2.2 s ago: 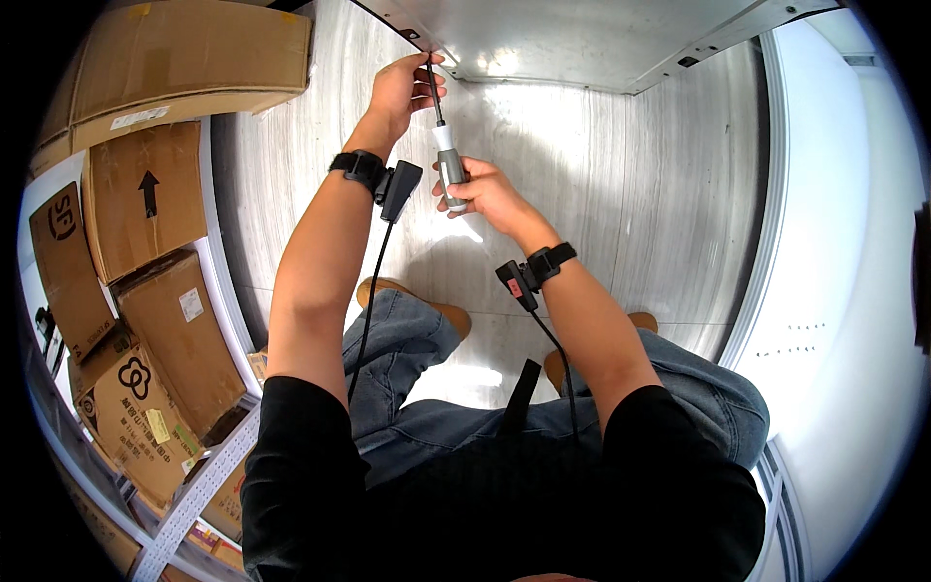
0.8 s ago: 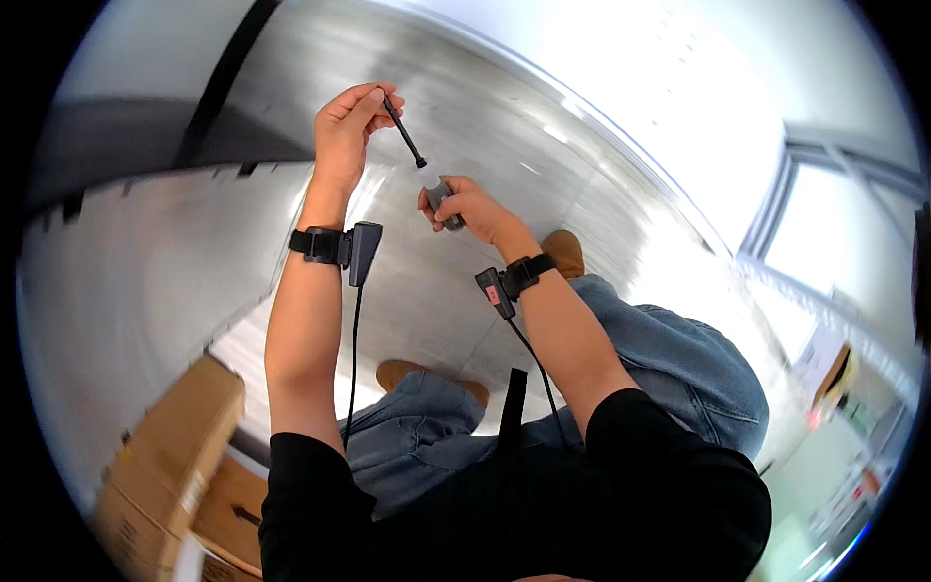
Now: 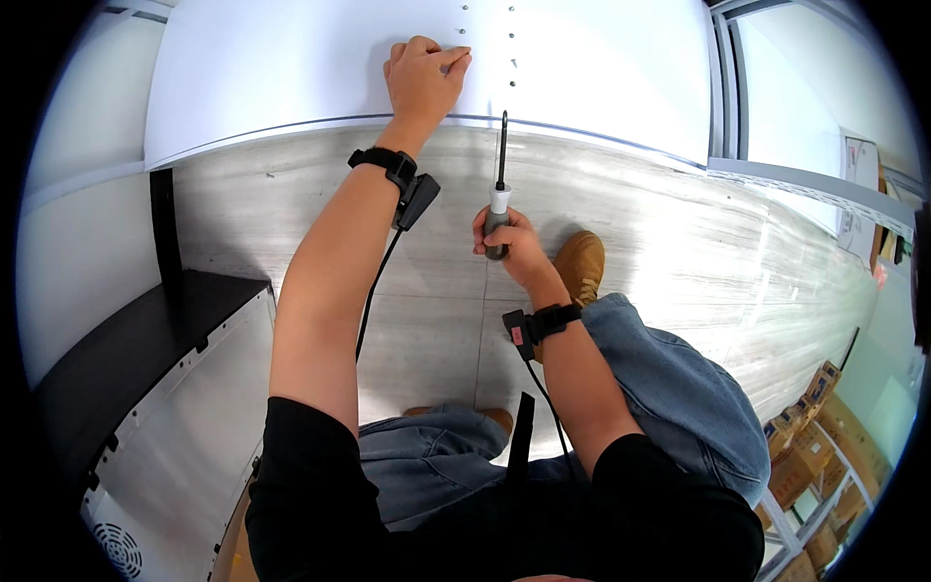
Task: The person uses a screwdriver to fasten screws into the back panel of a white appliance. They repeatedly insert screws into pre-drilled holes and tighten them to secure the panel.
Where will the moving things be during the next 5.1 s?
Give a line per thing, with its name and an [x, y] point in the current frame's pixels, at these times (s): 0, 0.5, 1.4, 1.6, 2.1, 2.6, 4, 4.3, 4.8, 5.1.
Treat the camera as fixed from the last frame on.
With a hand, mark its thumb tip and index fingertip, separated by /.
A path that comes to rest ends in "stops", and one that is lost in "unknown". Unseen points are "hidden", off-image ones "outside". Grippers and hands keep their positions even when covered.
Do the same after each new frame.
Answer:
gray-handled screwdriver: [499, 205] [476, 221] [377, 296] [361, 304] [360, 306] [359, 303] [363, 295] [364, 287] [362, 297] [362, 295]
small dark screw: [468, 52] [406, 75] [743, 93] stops
left hand: [464, 61]/[462, 53] [426, 74]/[425, 62] [309, 267]/[315, 252] [300, 281]/[302, 267] [303, 281]/[303, 269] [304, 283]/[303, 271] [308, 272]/[307, 265] [315, 267]/[310, 262] [307, 275]/[309, 261] [297, 273]/[305, 262]
right hand: [490, 238]/[480, 225] [470, 257]/[458, 243] [392, 317]/[392, 307] [380, 317]/[382, 308] [377, 313]/[382, 313] [379, 305]/[381, 311] [393, 326]/[390, 301] [395, 320]/[395, 289] [386, 313]/[386, 296] [386, 320]/[388, 305]

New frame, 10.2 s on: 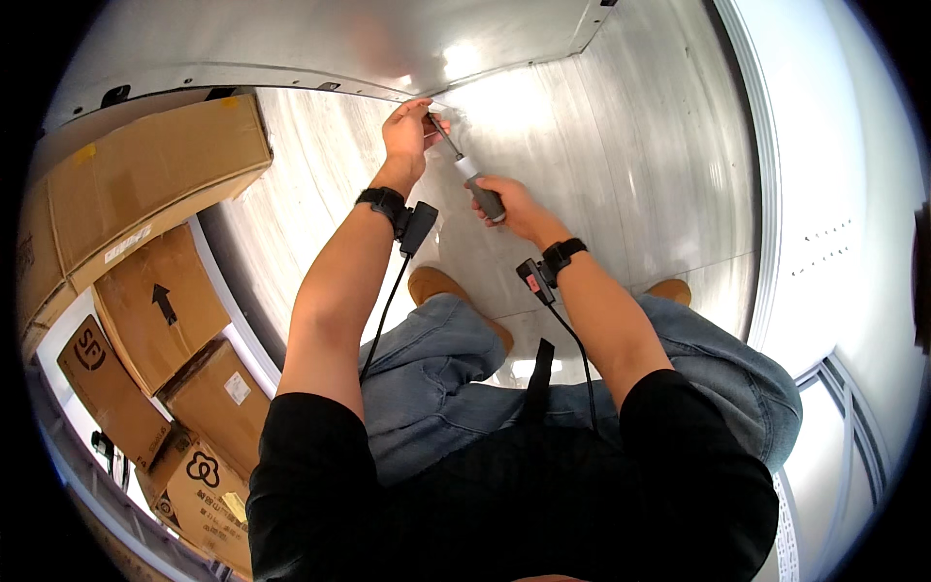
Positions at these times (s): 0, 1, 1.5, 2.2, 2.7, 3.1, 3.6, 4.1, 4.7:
gray-handled screwdriver: [467, 170] [705, 203] [715, 226] [689, 189] [537, 131] [474, 177] [464, 160] [456, 159] [452, 159]
small dark screw: [428, 109] [784, 149] [792, 194] [787, 179] stops
left hand: [423, 107]/[430, 102] [751, 126]/[752, 129] [769, 178]/[769, 173] [744, 132]/[741, 127] [510, 91]/[520, 92] [433, 132]/[434, 129] [428, 115]/[430, 112] stops
right hand: [481, 180]/[470, 190] [712, 215]/[690, 200] [717, 237]/[703, 217] [695, 200]/[675, 183] [552, 136]/[529, 142] [485, 190]/[482, 192] [483, 182]/[480, 188] [476, 177]/[469, 188] [481, 176]/[460, 188]

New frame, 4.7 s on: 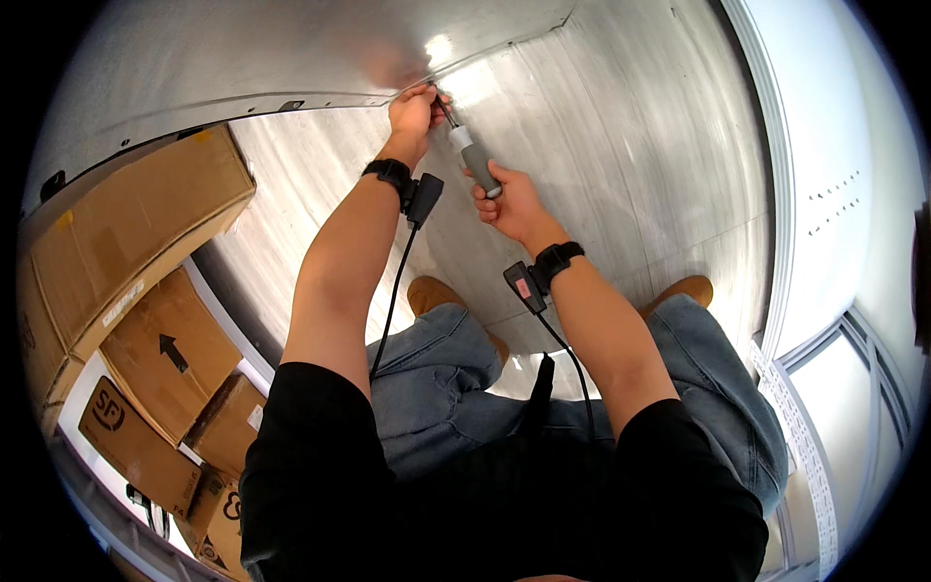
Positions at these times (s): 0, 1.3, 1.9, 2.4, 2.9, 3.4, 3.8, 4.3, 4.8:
right hand: [492, 162]/[468, 173] [468, 175]/[463, 176] [454, 181]/[470, 168] [456, 180]/[461, 174] stops

